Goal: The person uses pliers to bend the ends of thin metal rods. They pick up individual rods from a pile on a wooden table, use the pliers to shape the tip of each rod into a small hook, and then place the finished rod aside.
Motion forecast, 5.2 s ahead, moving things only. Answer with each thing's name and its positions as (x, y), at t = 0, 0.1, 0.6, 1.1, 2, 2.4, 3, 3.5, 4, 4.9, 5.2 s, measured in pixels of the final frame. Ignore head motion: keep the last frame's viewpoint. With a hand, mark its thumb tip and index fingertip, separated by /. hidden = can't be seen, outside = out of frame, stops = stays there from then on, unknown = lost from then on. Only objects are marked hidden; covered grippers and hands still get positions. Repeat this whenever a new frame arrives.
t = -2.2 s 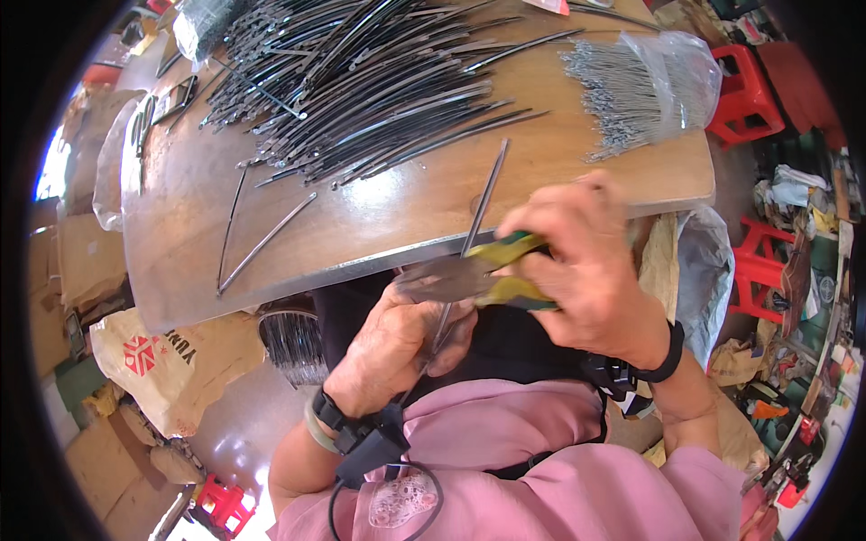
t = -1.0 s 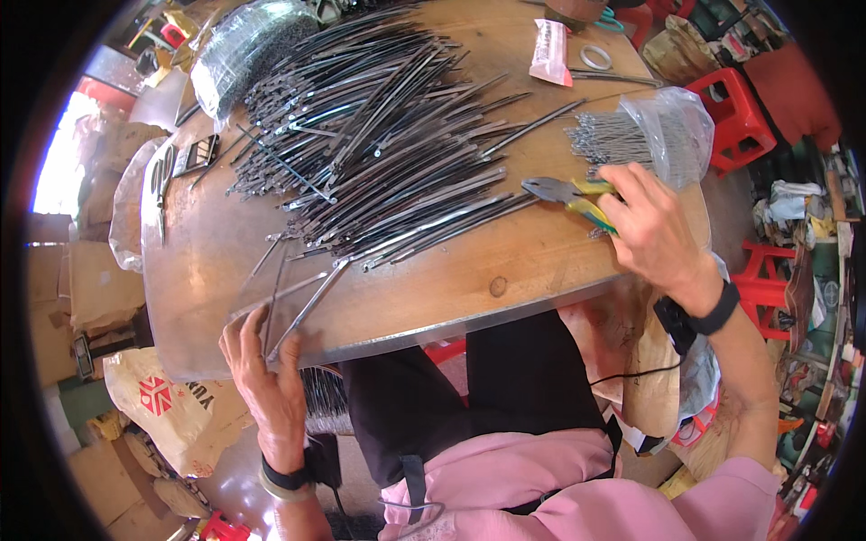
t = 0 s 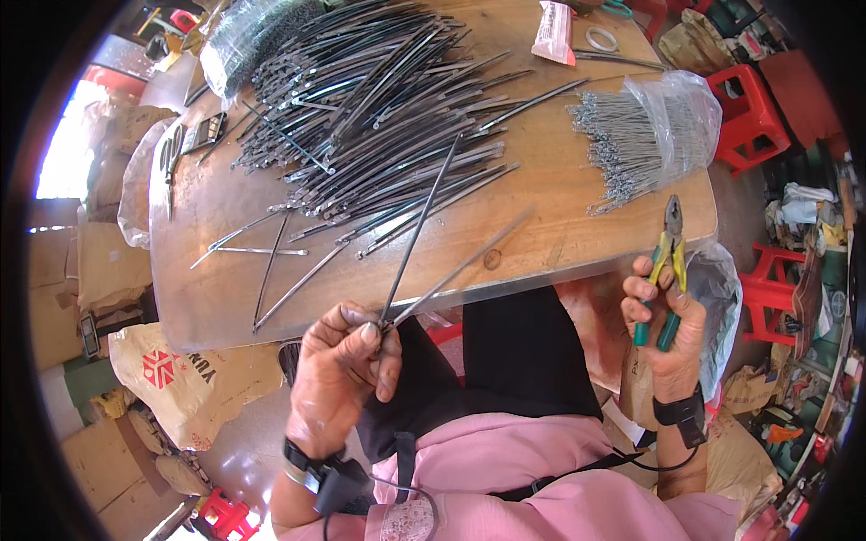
yellow and green pliers: (668, 257) (653, 255) (649, 261) (522, 300) (562, 311) (520, 344) (539, 229) (533, 239) (537, 247) (581, 162) (798, 218)
hinged dark metal rod: (233, 241) (233, 241) (233, 241) (233, 241) (233, 241) (233, 241) (233, 241) (263, 247) (215, 247) hidden hidden
hinged dark metal rod: (290, 293) (290, 293) (290, 293) (290, 293) (290, 293) (290, 293) (290, 293) (291, 270) (216, 250) hidden hidden
hinged dark metal rod: (419, 270) (406, 256) (451, 346) (452, 324) (445, 312) (492, 347) (190, 248) (278, 252) (220, 242) hidden hidden
hinged dark metal rod: hidden hidden hidden hidden hidden hidden hidden hidden hidden (383, 233) (395, 255)
thin silver wire: hidden hidden (549, 333) (512, 347) hidden hidden hidden hidden hidden hidden hidden
left hand: (368, 323)/(371, 323) (384, 337)/(392, 308) (487, 373)/(494, 357) (490, 382)/(487, 383) (463, 341)/(476, 342) (462, 340)/(464, 341) (217, 297)/(219, 277) (289, 299)/(255, 257) (225, 272)/(209, 246) (343, 326)/(348, 312) (419, 349)/(430, 279)
right hand: (679, 289)/(669, 276) (663, 299)/(650, 283) (602, 317)/(609, 287) (561, 329)/(560, 305) (555, 338)/(562, 317) (532, 386)/(527, 350) (520, 285)/(533, 280) (515, 291)/(534, 287) (518, 295)/(529, 287) (624, 197)/(624, 184) (742, 231)/(755, 206)

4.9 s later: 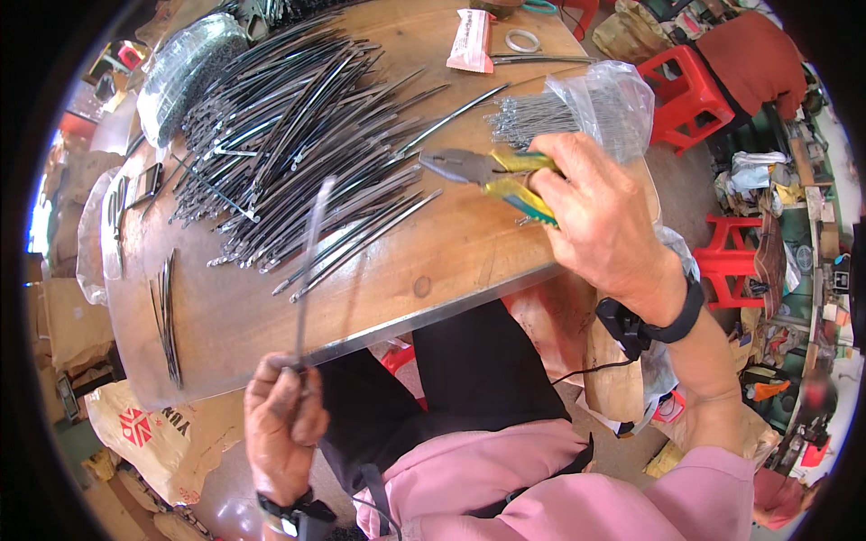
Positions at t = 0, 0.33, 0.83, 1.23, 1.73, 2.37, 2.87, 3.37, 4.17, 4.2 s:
yellow and green pliers: (501, 174) (745, 201) (593, 245) (499, 279) (469, 328) (438, 357) (477, 354) (423, 382) (531, 160) (584, 156)
hinged dark metal rod: (311, 277) (318, 305) (366, 360) (388, 351) (400, 351) (406, 344) (398, 354) (389, 389) (229, 343) (229, 343)
thin silver wire: hidden (608, 211) (480, 334) (440, 366) (443, 376) (396, 430) hidden hidden hidden hidden
left hand: (289, 373)/(293, 358) (358, 390)/(362, 317) (415, 388)/(413, 362) (420, 403)/(422, 401) (424, 413)/(427, 413) (413, 395)/(428, 378) (394, 376)/(404, 378) (366, 377)/(371, 378) (311, 297)/(305, 280) (310, 297)/(306, 282)
right hand: (551, 203)/(549, 190) (678, 226)/(692, 195) (564, 292)/(557, 265) (469, 343)/(465, 329) (486, 357)/(481, 337) (480, 364)/(461, 352) (482, 402)/(474, 355) (451, 409)/(453, 381) (573, 196)/(569, 176) (581, 197)/(583, 178)

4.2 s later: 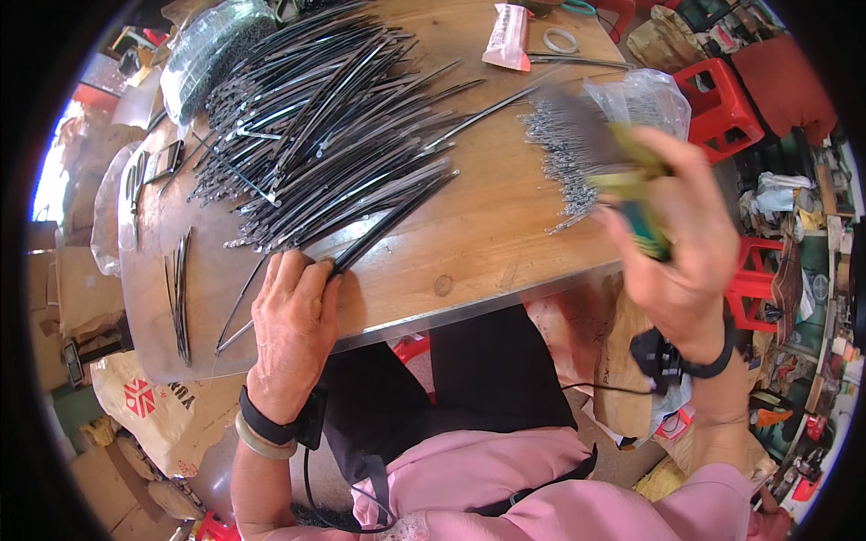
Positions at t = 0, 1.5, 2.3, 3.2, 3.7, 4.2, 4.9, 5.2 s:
yellow and green pliers: (625, 169) (517, 283) (464, 337) (433, 364) (483, 358) (410, 357) (476, 323) (502, 305)
hinged dark metal rod: (235, 322) (235, 322) (235, 322) (235, 322) (235, 322) (235, 322) (221, 298) (215, 286)
hinged dark metal rod: (386, 227) (402, 340) (433, 355) (433, 339) (440, 377) (371, 338) (263, 296) (216, 281)
thin silver wire: hidden (463, 356) (444, 385) (390, 433) hidden hidden hidden hidden
left hand: (330, 284)/(327, 269) (428, 387)/(431, 380) (416, 404)/(432, 370) (429, 381)/(442, 386) (397, 370)/(410, 367) (342, 359)/(351, 354) (231, 338)/(226, 328) (198, 336)/(191, 328)
right hand: (618, 211)/(623, 191) (492, 349)/(496, 332) (511, 353)/(497, 342) (476, 370)/(466, 359) (488, 415)/(484, 370) (436, 403)/(428, 368) (459, 371)/(477, 346) (480, 355)/(494, 338)

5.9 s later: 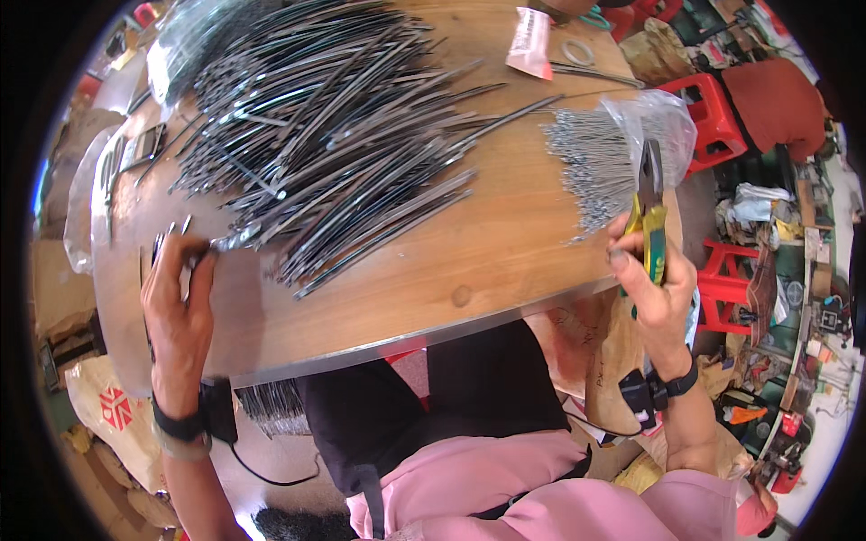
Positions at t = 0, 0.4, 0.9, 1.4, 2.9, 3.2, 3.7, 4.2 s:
yellow and green pliers: (648, 216) (558, 211) (603, 181) (780, 228) (587, 326) (471, 340) (458, 376) (501, 385)
hinged dark metal rod: (264, 227) (287, 230) (224, 257) (358, 270) (425, 369) (419, 366) (436, 349) (458, 385)
thin silver wire: hidden hidden hidden (693, 229) (496, 386) (464, 394) (422, 457) hidden
left hand: (210, 265)/(204, 250) (189, 277)/(195, 251) (177, 339)/(180, 326) (378, 383)/(391, 360) (445, 425)/(441, 427) (444, 431)/(443, 428) (463, 406)/(471, 396) (421, 399)/(429, 394)
right hand: (616, 262)/(619, 256) (602, 235)/(601, 224) (637, 219)/(646, 203) (728, 249)/(737, 237) (551, 369)/(563, 337) (517, 368)/(508, 347) (514, 385)/(499, 370) (509, 424)/(499, 388)

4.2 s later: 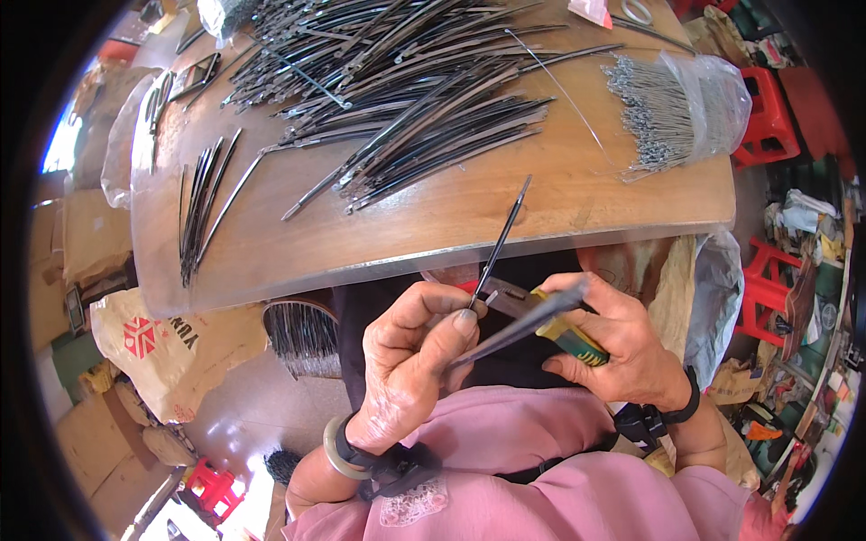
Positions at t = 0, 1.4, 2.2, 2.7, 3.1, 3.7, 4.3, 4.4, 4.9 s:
yellow and green pliers: (548, 318) (625, 126) (654, 211) (654, 215) (685, 226) (754, 250) (570, 280) (557, 282) (549, 283)
hinged dark metal rod: (503, 311) (271, 207) stops
hinged dark metal rod: hidden hidden hidden (423, 177) (360, 189) (476, 309) (473, 311) (471, 312) (465, 308)
thin silver wire: (560, 88) (594, 102) (539, 269) (566, 290) (585, 306) (608, 315) (543, 334) (539, 331) (524, 333)
left hand: (465, 315)/(473, 313) (413, 302)/(417, 270) (385, 201)/(381, 156) (347, 225)/(342, 218) (338, 213)/(331, 214) (499, 347)/(504, 328) (505, 368)/(506, 369) (501, 364)/(501, 367) (486, 366)/(496, 338)
right hand: (552, 365)/(546, 320) (636, 176)/(638, 160) (644, 256)/(634, 246) (668, 266)/(647, 267) (674, 282)/(663, 265) (705, 299)/(705, 280) (599, 315)/(606, 293) (593, 318)/(598, 292) (586, 314)/(581, 295)

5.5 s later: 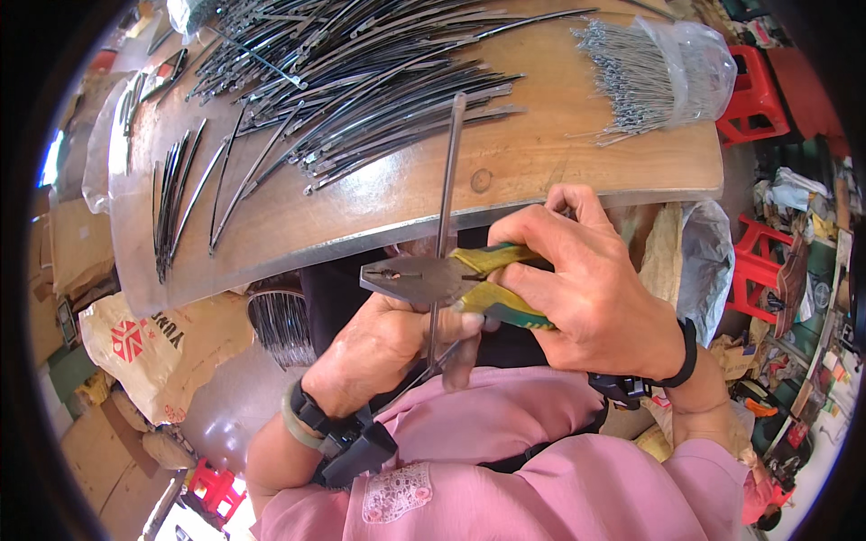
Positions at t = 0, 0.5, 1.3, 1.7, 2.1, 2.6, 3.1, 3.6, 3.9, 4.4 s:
yellow and green pliers: (464, 283) (600, 205) (559, 186) (538, 189) (537, 185) (545, 290) (455, 294) (494, 218) (485, 228) (696, 113)
hinged dark metal rod: (234, 193) (234, 193) (234, 193) (234, 193) (234, 193) (234, 193) (234, 193) (233, 180) (184, 190) hidden
hinged dark metal rod: (441, 257) (446, 287) (459, 291) (461, 293) (458, 295) (510, 288) (418, 279) (246, 165) (192, 192) hidden
thin silver wire: (422, 375) (452, 341) (497, 287) hidden hidden hidden hidden hidden hidden hidden
left hand: (476, 315)/(485, 311) (475, 309)/(493, 317) (478, 308)/(485, 309) (480, 310)/(482, 312) (487, 322)/(487, 321) (462, 288)/(455, 281) (381, 285)/(373, 285) (230, 231)/(208, 188) (183, 243)/(167, 212) (223, 209)/(223, 199)
right hand: (534, 300)/(520, 279) (559, 273)/(562, 249) (524, 242)/(524, 226) (503, 253)/(507, 233) (511, 261)/(516, 242) (546, 350)/(540, 301) (476, 340)/(468, 298) (478, 273)/(491, 243) (479, 279)/(485, 256) (669, 152)/(667, 126)

